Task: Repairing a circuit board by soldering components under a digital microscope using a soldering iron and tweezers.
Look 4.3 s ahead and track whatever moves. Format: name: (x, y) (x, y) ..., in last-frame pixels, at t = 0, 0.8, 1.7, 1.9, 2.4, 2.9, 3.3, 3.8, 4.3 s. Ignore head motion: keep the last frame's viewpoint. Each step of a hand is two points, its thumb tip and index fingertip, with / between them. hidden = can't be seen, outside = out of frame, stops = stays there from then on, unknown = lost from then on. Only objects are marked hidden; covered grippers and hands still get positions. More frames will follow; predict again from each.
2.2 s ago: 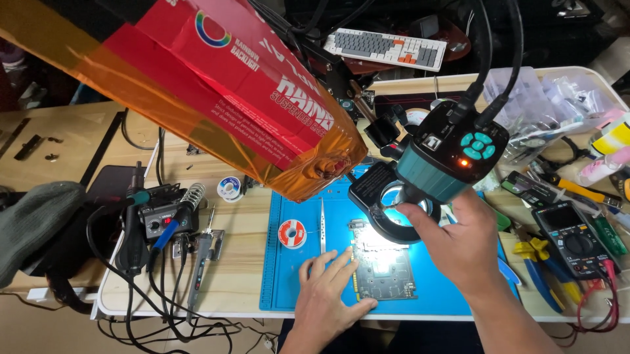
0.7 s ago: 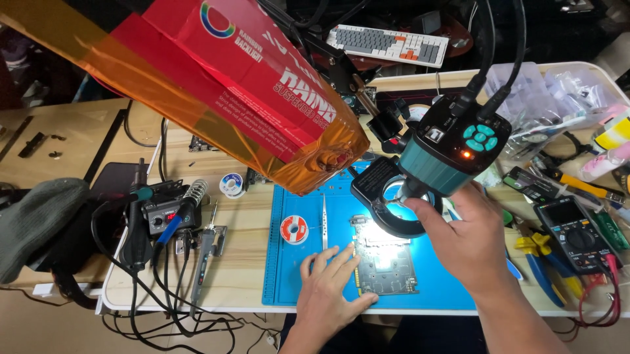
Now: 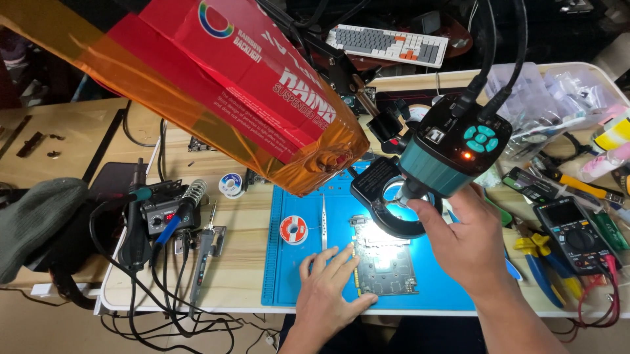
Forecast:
right hand: (417, 204)/(424, 179) (417, 205)/(425, 177) (463, 242)/(476, 219) (438, 280)/(445, 263) (414, 296)/(419, 274) (422, 233)/(422, 230) (425, 224)/(419, 224) (423, 222)/(418, 222) (417, 221)/(414, 220)

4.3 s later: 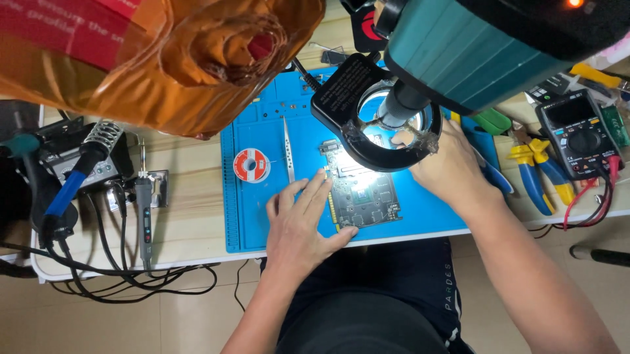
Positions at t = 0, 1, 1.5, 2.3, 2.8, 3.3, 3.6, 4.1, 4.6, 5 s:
left hand: (354, 228)/(330, 182) (351, 229)/(328, 183) (351, 228)/(328, 182) (351, 230)/(328, 184) (353, 233)/(330, 184) (355, 234)/(334, 184) (356, 232)/(335, 184) (344, 243)/(326, 202) (265, 339)/(264, 319) outside/(229, 347)
right hand: (399, 140)/(396, 139) (373, 118)/(375, 115) (368, 114)/(373, 110) (399, 176)/(400, 173) (384, 226)/(392, 191) (384, 227)/(389, 195) (385, 225)/(392, 195) (398, 221)/(406, 200) (262, 271)/(259, 254) (88, 197)/(47, 173)

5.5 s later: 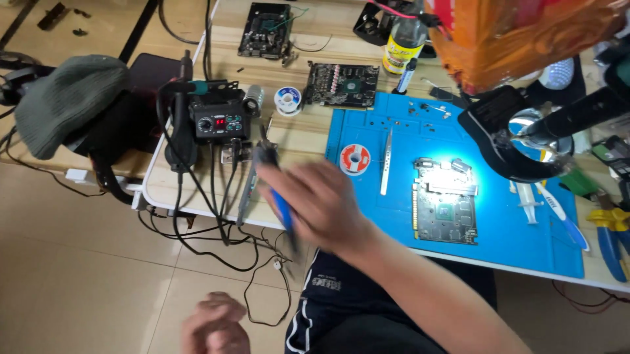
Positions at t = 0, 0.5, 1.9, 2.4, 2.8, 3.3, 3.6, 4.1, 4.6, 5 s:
blue-handled soldering iron: (278, 195) (475, 302) (457, 268) hidden hidden hidden (527, 247) (509, 242) stops
red-labelled solder wire spool: (355, 158) (355, 158) hidden (390, 228) (391, 210) (399, 191) (401, 185) (406, 183) stops
left hand: (219, 326)/(226, 310) (345, 218)/(345, 209) (426, 261)/(417, 265) (399, 213)/(411, 208) (401, 194)/(405, 194) (425, 182)/(428, 185) (426, 174)/(427, 179) stops
right hand: (266, 189)/(262, 171) (467, 311)/(474, 290) (440, 267)/(451, 263) unknown

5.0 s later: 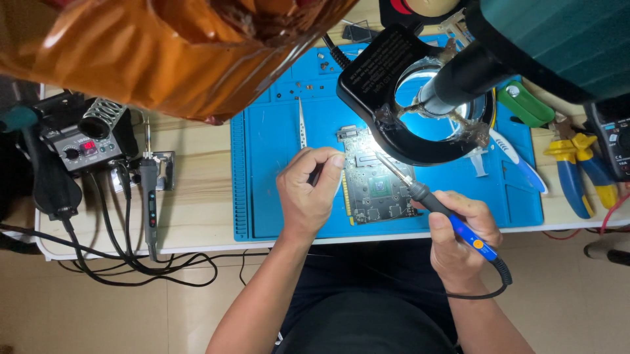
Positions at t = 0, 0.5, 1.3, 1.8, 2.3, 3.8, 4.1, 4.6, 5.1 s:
red-labelled solder wire spool: (320, 175) (319, 175) (320, 174) (319, 175) (318, 175) (319, 176) (320, 176) (318, 176) (304, 186)
left hand: (338, 159)/(344, 162) (338, 154)/(343, 159) (338, 153)/(343, 159) (338, 154)/(343, 159) (338, 155)/(343, 160) (337, 155)/(343, 161) (338, 155)/(343, 161) (337, 154)/(342, 160) (314, 159)/(322, 166)

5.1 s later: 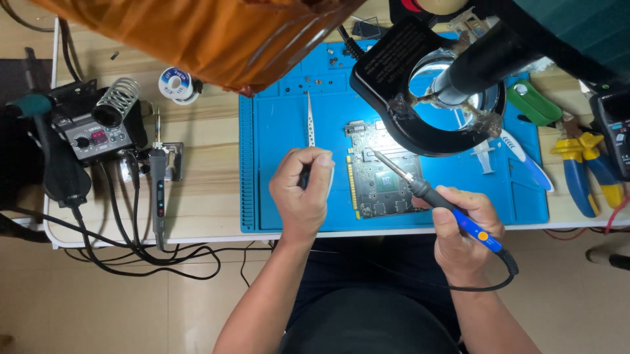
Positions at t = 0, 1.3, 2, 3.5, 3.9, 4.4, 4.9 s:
blue-handled soldering iron: (451, 210) (434, 222) (435, 220) (477, 183) (479, 176) (480, 171) (473, 171)
red-labelled solder wire spool: (313, 178) (311, 183) (312, 183) (344, 157) (353, 150) (358, 155) (363, 156)
left hand: (323, 152)/(331, 158) (326, 166)/(331, 170) (326, 166)/(331, 168) (359, 141)/(364, 142) (366, 136)/(367, 137) (358, 144)/(363, 151) (366, 144)/(368, 152)
right hand: (439, 207)/(440, 191) (419, 216)/(423, 200) (421, 216)/(426, 200) (463, 175)/(462, 164) (464, 164)/(464, 151) (465, 164)/(458, 155) (460, 166)/(452, 156)

